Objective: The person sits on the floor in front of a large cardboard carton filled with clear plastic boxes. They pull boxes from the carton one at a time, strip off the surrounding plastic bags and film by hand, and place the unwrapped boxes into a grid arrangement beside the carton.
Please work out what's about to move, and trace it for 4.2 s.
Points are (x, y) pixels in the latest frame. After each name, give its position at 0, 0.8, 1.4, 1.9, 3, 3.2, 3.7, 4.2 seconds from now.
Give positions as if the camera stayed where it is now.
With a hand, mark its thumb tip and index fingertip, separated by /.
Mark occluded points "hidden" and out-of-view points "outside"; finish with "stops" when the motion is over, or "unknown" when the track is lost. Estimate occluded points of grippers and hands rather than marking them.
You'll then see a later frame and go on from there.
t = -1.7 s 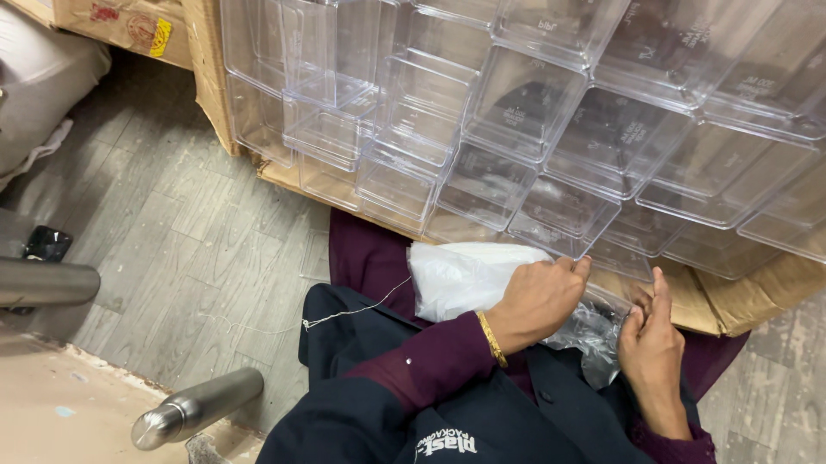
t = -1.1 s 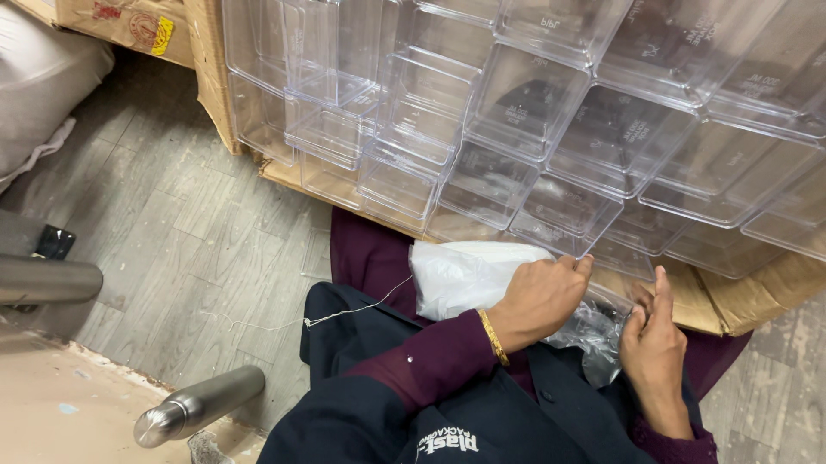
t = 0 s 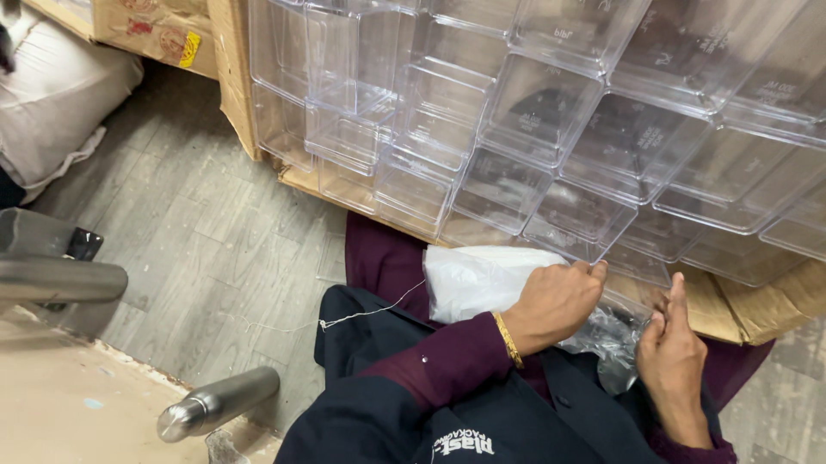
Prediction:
clear plastic box: (632, 284) (626, 283) (658, 302) (659, 290) (664, 285) (674, 304) (663, 335) (651, 352)
thin transparent plastic bag: (610, 345) (614, 343) (649, 356) (643, 343) (651, 332) (664, 348) (664, 371) (662, 397)
bundle of white plastic bags: (480, 281) (480, 281) (480, 281) (480, 281) (512, 279) (514, 285) (510, 285) (502, 291)
left hand: (588, 288)/(599, 260) (573, 316)/(571, 308) (608, 335)/(604, 287) (606, 302)/(609, 263) (612, 278)/(612, 264) (625, 295)/(630, 255) (625, 292)/(625, 287) (609, 313)/(596, 313)
right hand: (656, 316)/(684, 271) (656, 319)/(683, 275) (706, 338)/(722, 290) (703, 317)/(725, 288) (725, 313)/(723, 296) (744, 327)/(748, 311) (725, 328)/(714, 319) (714, 345)/(708, 338)

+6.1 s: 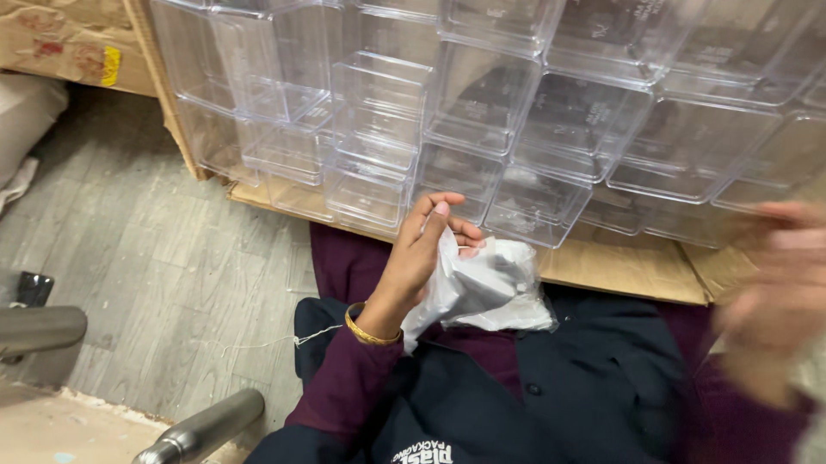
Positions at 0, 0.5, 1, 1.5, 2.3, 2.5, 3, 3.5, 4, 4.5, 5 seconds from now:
clear plastic box: (537, 206) (537, 206) (537, 206) (537, 206) (543, 209) (545, 210) (563, 219) (564, 255) (506, 283) (532, 290) (525, 296)
thin transparent plastic bag: (458, 281) (471, 280) (477, 281) (491, 293) (526, 266) (535, 265) (558, 264) (557, 284) (505, 301) (534, 320) (531, 321)
bundle of white plastic bags: (471, 291) (454, 302) (456, 298) (452, 302) (458, 286) (457, 287) (441, 281) (432, 292) (433, 316) stops
left hand: (443, 204)/(462, 199) (437, 210)/(468, 210) (479, 247)/(481, 236) (478, 246)/(480, 265) (490, 200)/(499, 154) (489, 215)/(502, 161) (524, 203)/(521, 174) (515, 234)/(519, 210) (460, 250)/(456, 251) (483, 271)/(482, 274) (487, 267)/(486, 269)

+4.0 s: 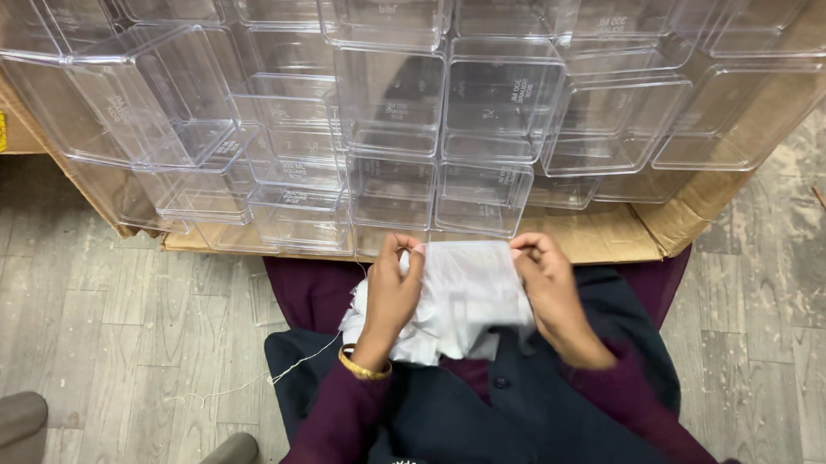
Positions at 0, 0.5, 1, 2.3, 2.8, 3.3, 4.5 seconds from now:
clear plastic box: (471, 275) (497, 278) (491, 284) (743, 215) hidden hidden hidden
thin transparent plastic bag: (475, 291) (505, 305) (503, 307) (743, 215) hidden hidden hidden
thin transparent plastic bag: hidden hidden hidden (460, 276) (470, 284) (483, 292) (494, 245)
bundle of white plastic bags: (407, 322) (405, 321) (403, 322) (429, 307) (430, 308) (420, 315) (403, 301)
left hand: (420, 250)/(417, 252) (446, 267)/(446, 270) (449, 263)/(449, 265) (456, 232)/(460, 210) (470, 234)/(472, 227) (465, 229)/(477, 244) (450, 206)/(440, 163)
right hand: (516, 256)/(514, 247) (554, 268)/(548, 260) (544, 270)/(537, 264) (813, 242)/(781, 233) (507, 246)/(505, 226) (536, 226)/(523, 230) (549, 224)/(539, 178)

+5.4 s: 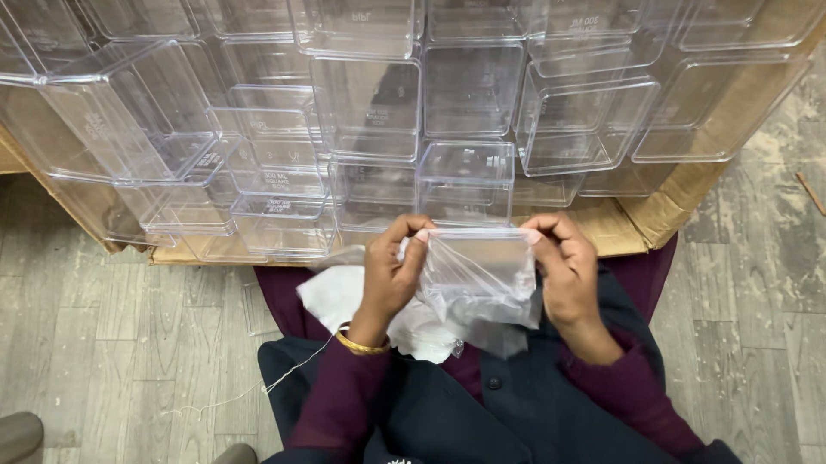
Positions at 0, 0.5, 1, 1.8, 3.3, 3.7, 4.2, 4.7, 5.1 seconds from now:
clear plastic box: (478, 264) (475, 273) (442, 327) (710, 252) hidden hidden hidden hidden hidden
clear plastic box: (466, 180) (466, 180) (466, 180) (466, 180) (466, 180) (466, 180) (466, 180) (480, 220) (489, 245)
thin transparent plastic bag: (478, 284) (480, 289) (444, 291) (710, 252) hidden hidden hidden hidden hidden
thin transparent plastic bag: hidden hidden hidden (434, 223) (459, 252) (470, 306) (480, 305) (481, 297) (491, 294)
bundle of white plastic bags: (387, 313) (380, 318) (366, 292) (409, 298) (425, 304) (410, 321) (407, 312) (394, 309) (396, 303)
left hand: (425, 232)/(433, 228) (426, 241)/(420, 243) (437, 173)/(417, 166) (390, 155)/(407, 145) (458, 208)/(441, 206) (425, 238)/(430, 254) (434, 267)/(414, 259) (425, 248)/(422, 215) (432, 226)/(449, 222)
right hand: (531, 232)/(527, 226) (523, 237)/(519, 225) (490, 237)/(464, 237) (760, 250)/(739, 237) (496, 222)/(486, 209) (552, 233)/(533, 260) (545, 258)/(541, 252) (545, 233)/(547, 198) (542, 224)/(534, 222)

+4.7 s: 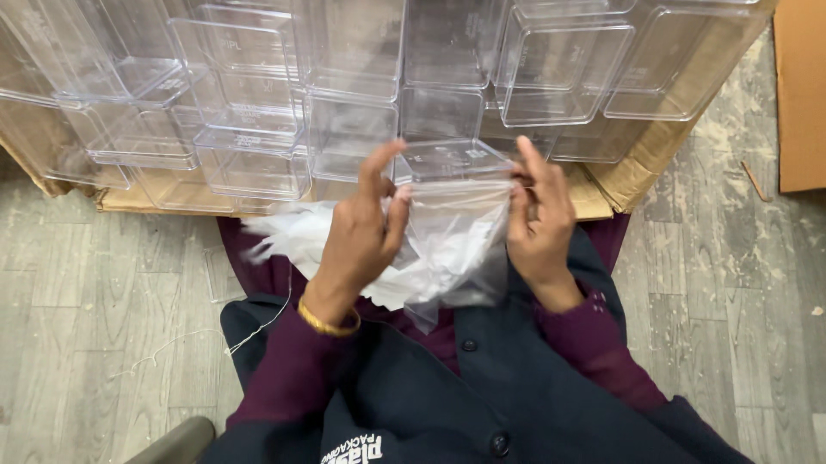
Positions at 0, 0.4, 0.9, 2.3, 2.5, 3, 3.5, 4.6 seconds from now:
clear plastic box: (454, 183) (462, 212) (464, 219) (458, 227) (464, 259) (603, 239) (695, 193) hidden
thin transparent plastic bag: (454, 247) (464, 250) (464, 252) (468, 245) (464, 263) (610, 220) (695, 193) hidden
bundle of white plastic bags: (368, 258) (369, 256) (368, 263) (349, 266) (338, 260) (355, 273) (369, 266) (334, 287)
left hand: (401, 198)/(399, 164) (408, 179)/(425, 177) (410, 188)/(409, 185) (402, 193)/(394, 194) (399, 166)/(393, 168) (380, 187)/(374, 185) (344, 168)/(363, 167) (341, 199)/(351, 210)
right hand: (517, 187)/(520, 151) (514, 184)/(506, 181) (519, 191)/(512, 184) (482, 201)/(487, 191) (497, 184)/(483, 185) (654, 185)/(623, 177) (754, 196)/(729, 191) (396, 192)/(392, 204)

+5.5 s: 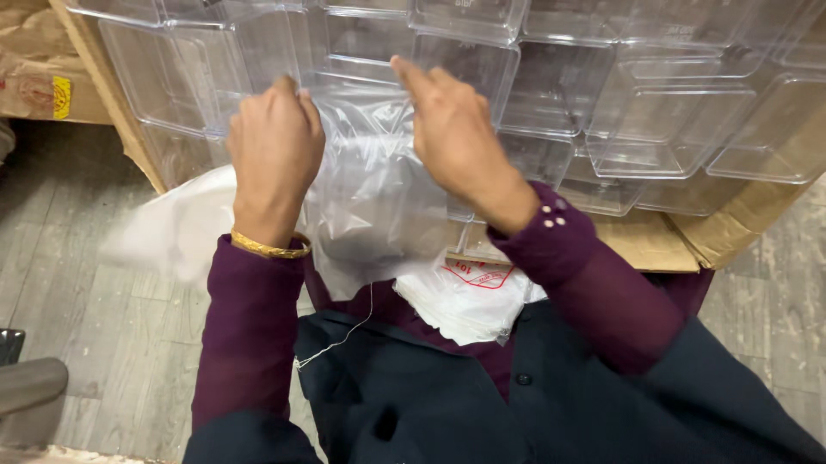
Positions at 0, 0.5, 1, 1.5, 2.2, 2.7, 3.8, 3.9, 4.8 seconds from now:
clear plastic box: (364, 116) (436, 151) (488, 170) (478, 192) (487, 202) (452, 321) outside outside hidden
thin transparent plastic bag: (372, 187) (430, 212) (481, 237) (475, 276) (492, 248) (454, 284) outside outside hidden
left hand: (303, 87)/(293, 93) (356, 157)/(357, 120) (429, 159)/(435, 135) (417, 154)/(426, 152) (420, 168)/(419, 183) (413, 138)/(409, 148) (434, 222)/(442, 201) (429, 216)/(437, 197) (451, 226)/(437, 231)
right hand: (420, 103)/(401, 72) (509, 147)/(511, 118) (561, 164)/(555, 144) (553, 154)/(545, 147) (547, 159)/(538, 159) (496, 219)/(466, 216) outside outside (487, 242)/(482, 232)

